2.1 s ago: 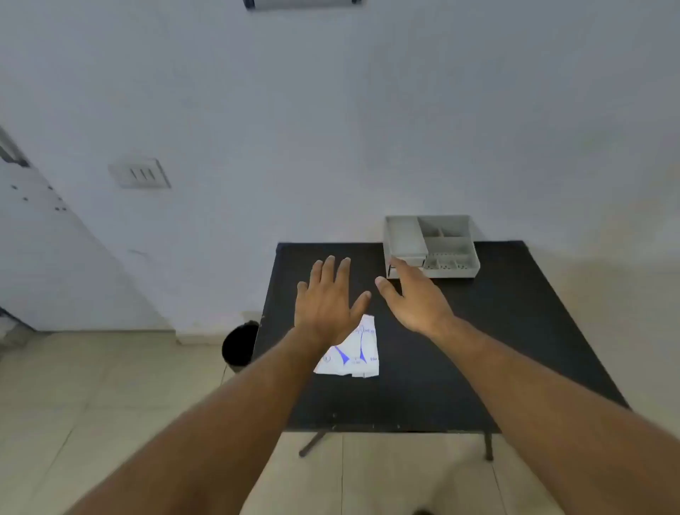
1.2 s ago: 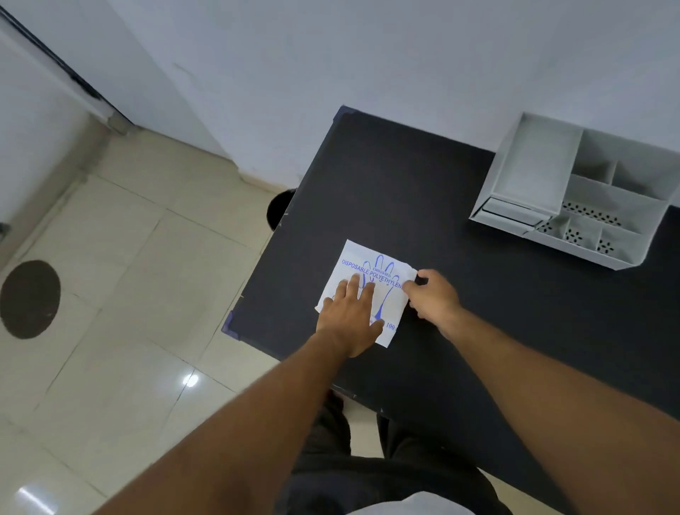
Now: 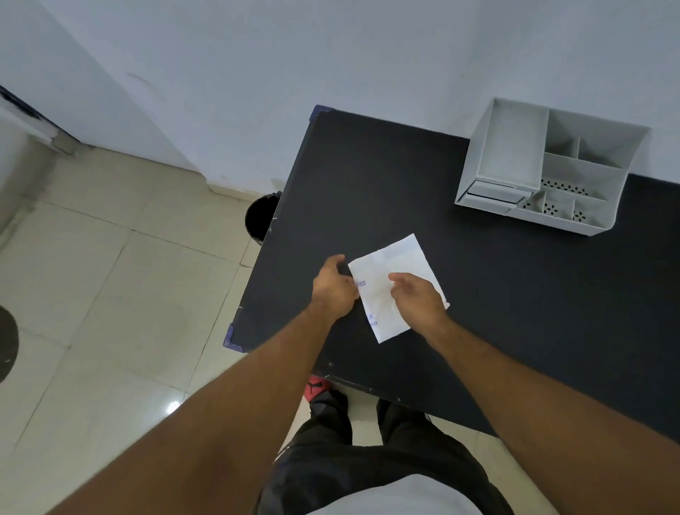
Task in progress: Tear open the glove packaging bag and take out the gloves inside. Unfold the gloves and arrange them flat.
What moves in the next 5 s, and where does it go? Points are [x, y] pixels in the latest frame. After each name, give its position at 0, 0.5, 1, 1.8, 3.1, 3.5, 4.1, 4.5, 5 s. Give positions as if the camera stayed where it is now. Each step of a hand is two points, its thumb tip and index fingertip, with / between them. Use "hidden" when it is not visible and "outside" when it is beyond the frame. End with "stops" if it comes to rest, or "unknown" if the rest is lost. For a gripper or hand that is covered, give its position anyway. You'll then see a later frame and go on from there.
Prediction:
white glove packaging bag with blue print: [393, 285] [391, 281] [389, 282] [392, 276] [359, 232] [391, 217] [389, 255] [407, 252] [403, 246]
left hand: [355, 287]/[341, 259] [386, 310]/[374, 270] [362, 303]/[366, 263] [393, 306]/[374, 272] [326, 237]/[328, 236] [357, 205]/[366, 211] [338, 253]/[343, 256] [381, 232]/[380, 239] [402, 205]/[398, 211]
right hand: [399, 286]/[391, 274] [412, 289]/[406, 266] [402, 285]/[403, 291] [392, 281]/[403, 295] [338, 280]/[371, 232] [388, 241]/[384, 234] [406, 271]/[403, 272] [443, 266]/[441, 270] [442, 261]/[452, 256]

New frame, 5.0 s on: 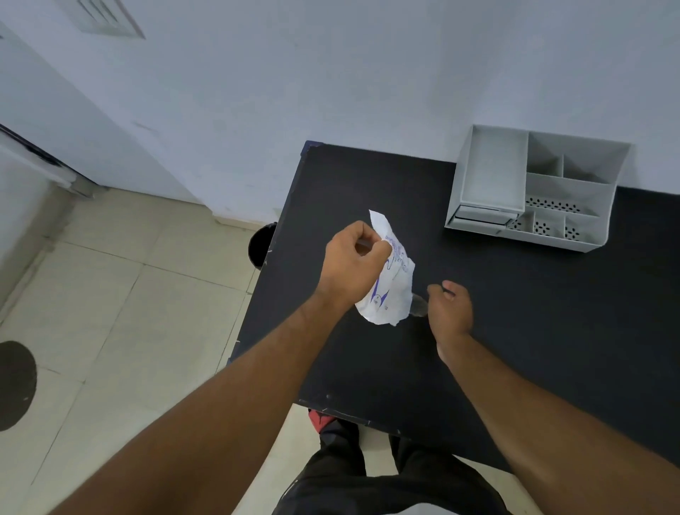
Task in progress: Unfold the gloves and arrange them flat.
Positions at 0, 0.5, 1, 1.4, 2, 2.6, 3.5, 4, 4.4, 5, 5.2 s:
white glove packaging bag with blue print: [390, 276] [371, 274] [345, 274] [324, 275] [306, 261] [312, 266] [322, 268] [327, 270] stops
left hand: [383, 238]/[379, 245] [346, 236]/[347, 246] [313, 239]/[313, 241] [324, 297]/[316, 266] [367, 287]/[341, 267] [336, 265]/[340, 268] [371, 291]/[356, 267] [363, 288]/[353, 266] [382, 310]/[354, 264] [369, 316]/[349, 266] [365, 317]/[348, 267]
right hand: [433, 287]/[443, 281] [424, 284]/[431, 280] [405, 284]/[413, 278] [387, 292]/[392, 279] [369, 280]/[357, 274] [361, 277]/[362, 280] [377, 285]/[375, 285] [394, 281]/[393, 290] [387, 277]/[382, 274] [382, 289]/[388, 280] [387, 291]/[384, 287]

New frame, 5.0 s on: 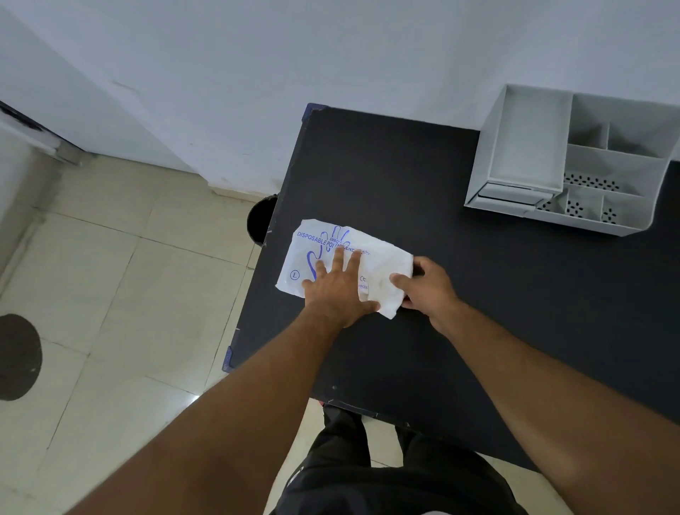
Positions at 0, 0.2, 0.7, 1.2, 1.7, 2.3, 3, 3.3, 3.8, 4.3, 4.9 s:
white glove packaging bag with blue print: [335, 259] [331, 259] [319, 256] [322, 260] [320, 259] [346, 235] [353, 235] [353, 233] [347, 232] [331, 249] [335, 265]
folded stack of white plastic gloves: [387, 276] [389, 279] [380, 277] [386, 281] [382, 279] [393, 263] [394, 270] [388, 271] [384, 279] [396, 292] [408, 292]
left hand: [378, 305]/[356, 249] [373, 305]/[355, 251] [377, 308]/[354, 251] [370, 309]/[348, 254] [369, 315]/[349, 254] [377, 289]/[368, 301] [367, 296]/[367, 296] [369, 290]/[362, 299] [359, 267]/[343, 289] [387, 276]/[391, 240] [384, 279]/[382, 243]
right hand: [394, 276]/[399, 265] [399, 278]/[396, 273] [383, 287]/[382, 278] [384, 295]/[389, 273] [391, 287]/[384, 276] [386, 280]/[385, 277] [381, 284]/[393, 263] [381, 283]/[385, 266] [395, 272]/[390, 268] [406, 268]/[403, 264] [414, 267]/[411, 263]

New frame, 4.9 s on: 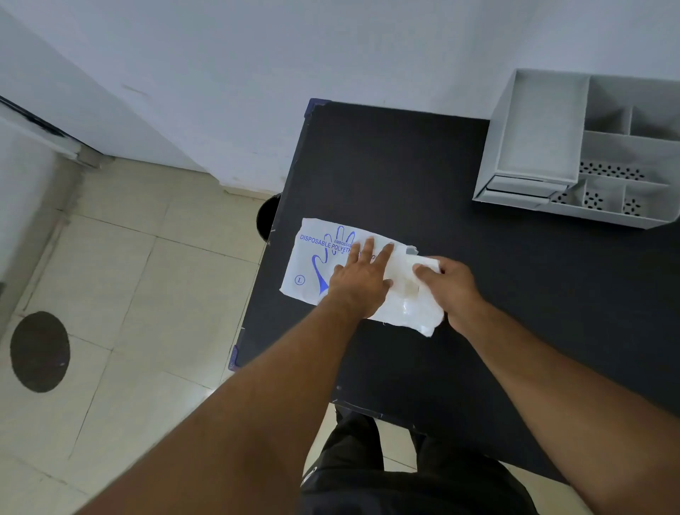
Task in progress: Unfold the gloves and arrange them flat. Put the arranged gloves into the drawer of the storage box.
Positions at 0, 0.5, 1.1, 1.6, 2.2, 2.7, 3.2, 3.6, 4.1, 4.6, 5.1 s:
white glove packaging bag with blue print: [338, 263] [337, 265] [329, 267] [324, 267] [332, 265] stops
folded stack of white plastic gloves: [412, 291] [416, 292] [411, 294] [413, 283] [431, 284] [463, 260] [519, 222] [643, 206] outside [611, 231] [558, 266]
small grey storage box drawer: [525, 188] [525, 188] [525, 188] [525, 188] [525, 188] [525, 188] [525, 188] [525, 188] [559, 189] [559, 218] [583, 216]
left hand: [388, 277]/[386, 241] [387, 280]/[384, 240] [379, 278]/[366, 242] [365, 293]/[361, 262] [369, 292]/[362, 258] [388, 273]/[384, 245] [488, 213]/[473, 193] [544, 188]/[538, 193] [540, 189]/[545, 192] [534, 247]/[526, 265] [519, 267]/[507, 299]
right hand: [418, 265]/[416, 261] [428, 266]/[426, 260] [426, 295]/[424, 281] [423, 286]/[426, 274] [448, 288]/[451, 272] [480, 271]/[486, 256] [537, 225]/[542, 205] [651, 227]/[669, 203] outside [628, 243]/[626, 230] [598, 250]/[592, 247]

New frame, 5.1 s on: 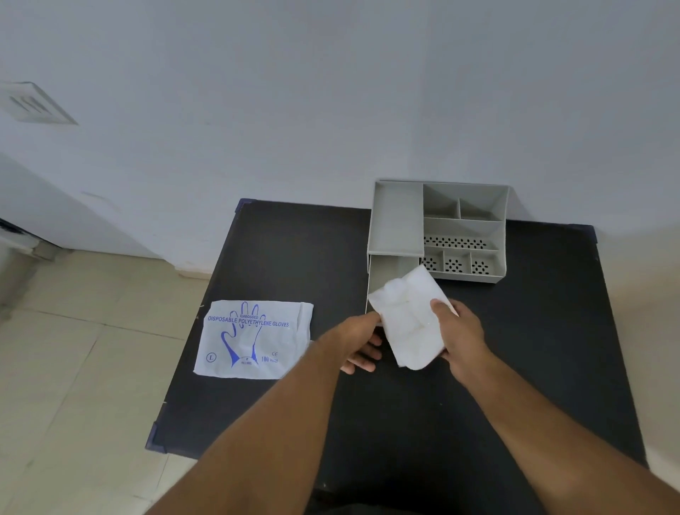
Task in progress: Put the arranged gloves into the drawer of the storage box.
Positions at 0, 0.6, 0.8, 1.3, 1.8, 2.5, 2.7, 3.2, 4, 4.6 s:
folded stack of white plastic gloves: [412, 315] [396, 298] [393, 293] [390, 292] [389, 286] [390, 276] [390, 277] [390, 274] [392, 268] [389, 309]
small grey storage box drawer: [387, 276] [375, 269] [375, 269] [375, 269] [375, 269] [375, 269] [375, 269] [375, 269] [366, 278] [365, 273]
left hand: [384, 319]/[383, 347] [386, 304]/[381, 283] [378, 294]/[378, 271] [371, 284]/[370, 270] [368, 281]/[362, 281] [376, 291]/[377, 282] [369, 289]/[365, 291] [374, 289]/[366, 302] [366, 278]/[362, 283] [363, 272]/[368, 273]
right hand: [435, 301]/[433, 299] [420, 300]/[413, 284] [413, 300]/[406, 290] [404, 295]/[411, 273] [403, 290]/[412, 269] [395, 291]/[393, 285] [391, 298]/[390, 288] [383, 301]/[387, 286] [373, 277]/[373, 261] [370, 263]/[367, 269]

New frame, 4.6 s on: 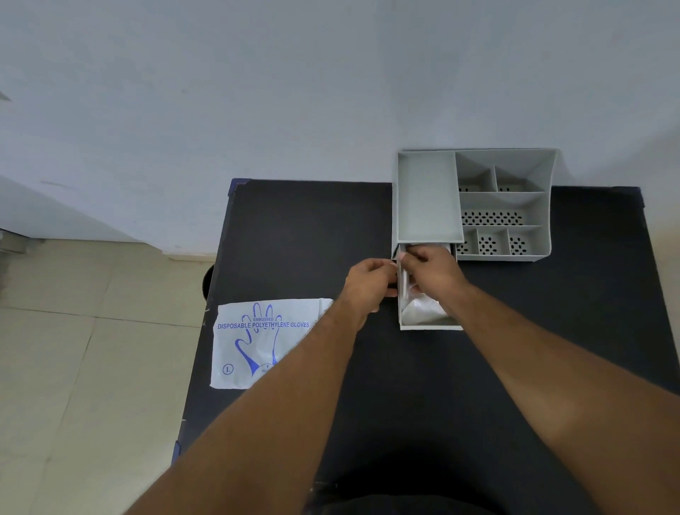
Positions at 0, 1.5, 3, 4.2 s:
folded stack of white plastic gloves: [425, 304] [433, 258] [432, 248] [430, 257]
small grey storage box drawer: [428, 293] [439, 286] [434, 275] [438, 277]
left hand: [394, 266]/[399, 265] [402, 263]/[401, 259] [404, 257]/[399, 257] [407, 281]/[403, 270]
right hand: [400, 253]/[395, 259] [415, 272]/[411, 274] [407, 282]/[413, 248] [412, 283]/[414, 281]

